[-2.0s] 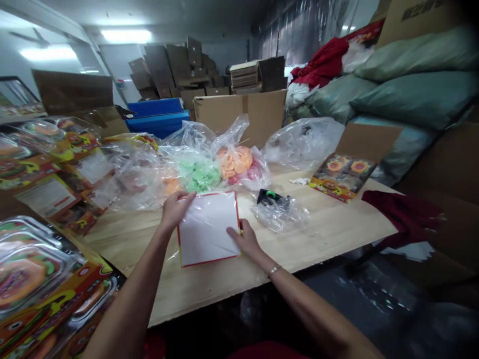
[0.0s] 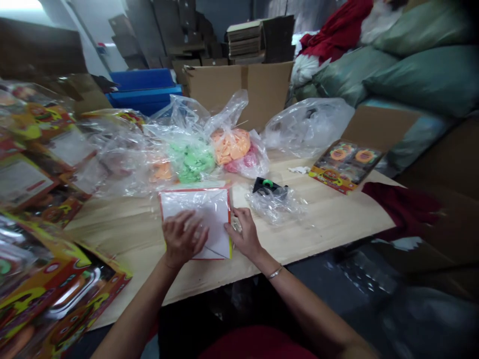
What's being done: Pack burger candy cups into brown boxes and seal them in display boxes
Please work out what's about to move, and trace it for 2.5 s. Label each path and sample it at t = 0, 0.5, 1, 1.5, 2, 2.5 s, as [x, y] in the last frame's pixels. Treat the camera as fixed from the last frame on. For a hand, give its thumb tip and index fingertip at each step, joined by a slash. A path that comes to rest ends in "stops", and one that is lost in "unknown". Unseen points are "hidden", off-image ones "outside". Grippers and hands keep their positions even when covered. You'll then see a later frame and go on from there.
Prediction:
plastic-wrapped yellow and orange display box: [198, 221] [195, 225] [195, 257] [194, 234] [185, 221] [187, 224]
left hand: [198, 218]/[196, 209] [162, 205]/[163, 214] [155, 318]/[157, 305] [145, 282]/[161, 276] [135, 237]/[130, 235] [168, 213]/[163, 203]
right hand: [227, 224]/[230, 207] [215, 239]/[220, 219] [238, 268]/[239, 245] [233, 208]/[229, 199] [222, 200]/[223, 197] [210, 184]/[204, 197]

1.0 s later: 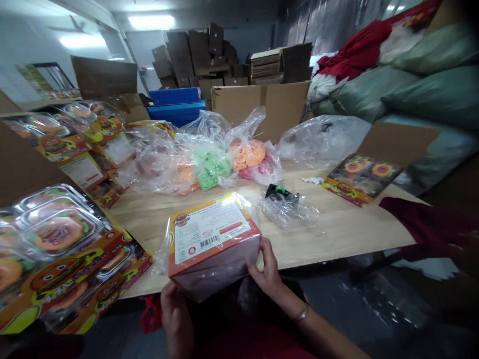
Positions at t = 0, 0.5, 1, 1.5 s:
plastic-wrapped yellow and orange display box: [213, 244] [212, 225] [204, 214] [205, 218]
left hand: [179, 287]/[179, 279] [173, 256]/[183, 257] [165, 221]/[160, 221] [192, 205]/[187, 198]
right hand: [249, 258]/[252, 238] [248, 205]/[244, 198] [238, 199]/[238, 197] [228, 185]/[222, 197]

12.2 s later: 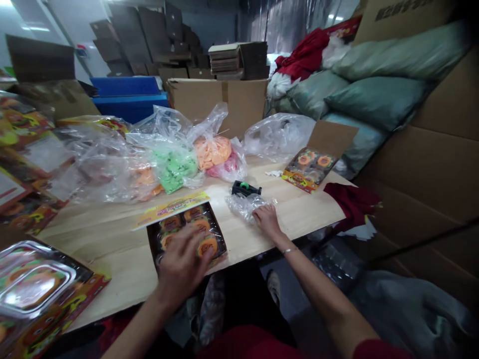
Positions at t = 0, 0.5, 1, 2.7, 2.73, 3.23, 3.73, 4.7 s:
clear plastic wrapping bag: [249, 206] [244, 210] [244, 206] [211, 272] [213, 272] [217, 262] [207, 305] [224, 321]
left hand: [209, 253]/[209, 236] [244, 218]/[247, 223] [243, 200]/[244, 204] [127, 269]/[136, 273] [127, 268]/[133, 273] [159, 286]/[155, 297] [172, 265]/[175, 284] outside
right hand: [255, 213]/[253, 216] [255, 196]/[255, 192] [248, 202]/[245, 200] [267, 202]/[267, 209] [269, 202]/[268, 208] [280, 203]/[278, 209] [219, 259]/[212, 240] [242, 235]/[243, 241]

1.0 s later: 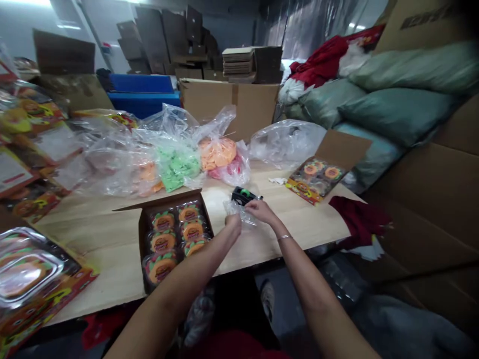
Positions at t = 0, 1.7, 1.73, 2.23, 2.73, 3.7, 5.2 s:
clear plastic wrapping bag: [241, 213] [194, 286] [196, 286] [203, 274] [178, 331] [194, 354] [198, 349]
left hand: [241, 207]/[242, 211] [107, 272]/[114, 277] [107, 271]/[112, 278] [137, 295]/[132, 305] [148, 276]/[149, 299] outside outside
right hand: [246, 209]/[244, 207] [265, 213]/[264, 220] [267, 213]/[266, 219] [279, 215]/[276, 221] [202, 275]/[199, 250] [230, 250]/[231, 255] unknown

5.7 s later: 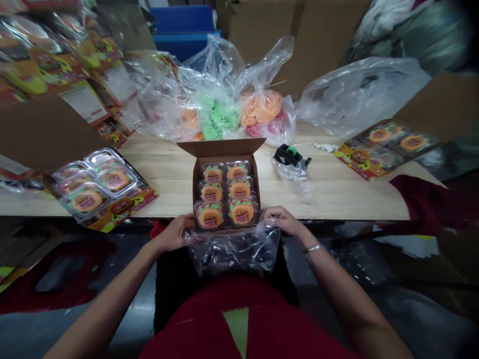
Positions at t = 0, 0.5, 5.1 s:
burger candy display box with brown flap: [226, 192] [226, 192] [240, 110]
clear plastic wrapping bag: [232, 248] [232, 256] [243, 126]
left hand: [202, 242]/[203, 239] [202, 246]/[198, 248] [164, 5]/[164, 66]
right hand: [265, 222]/[267, 225] [269, 235]/[268, 232] [292, 138]/[292, 151]

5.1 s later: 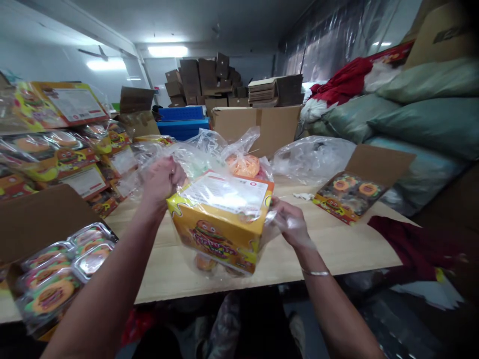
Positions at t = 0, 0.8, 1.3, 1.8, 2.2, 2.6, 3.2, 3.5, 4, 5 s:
burger candy display box with brown flap: [222, 221] [218, 233] [215, 233] [216, 254] stops
clear plastic wrapping bag: [228, 209] [218, 249] [206, 218] [208, 207] [214, 198] [219, 185] [191, 197] [191, 193] [195, 201] [201, 196]
left hand: [174, 152]/[170, 175] [201, 229]/[201, 226] [191, 250]/[167, 226] [167, 198]/[162, 205] [160, 184]/[157, 189] [162, 172]/[165, 178] [168, 193]/[159, 177] [169, 177]/[170, 174] [186, 191]/[188, 194] [166, 158]/[160, 160]
right hand: [268, 213]/[272, 221] [242, 224]/[232, 224] [237, 203]/[236, 193] [242, 190]/[241, 194] [256, 178]/[263, 188] [271, 154]/[271, 157] [173, 170]/[176, 178] [183, 168]/[180, 167] [176, 183]/[181, 188] [323, 320]/[340, 329]

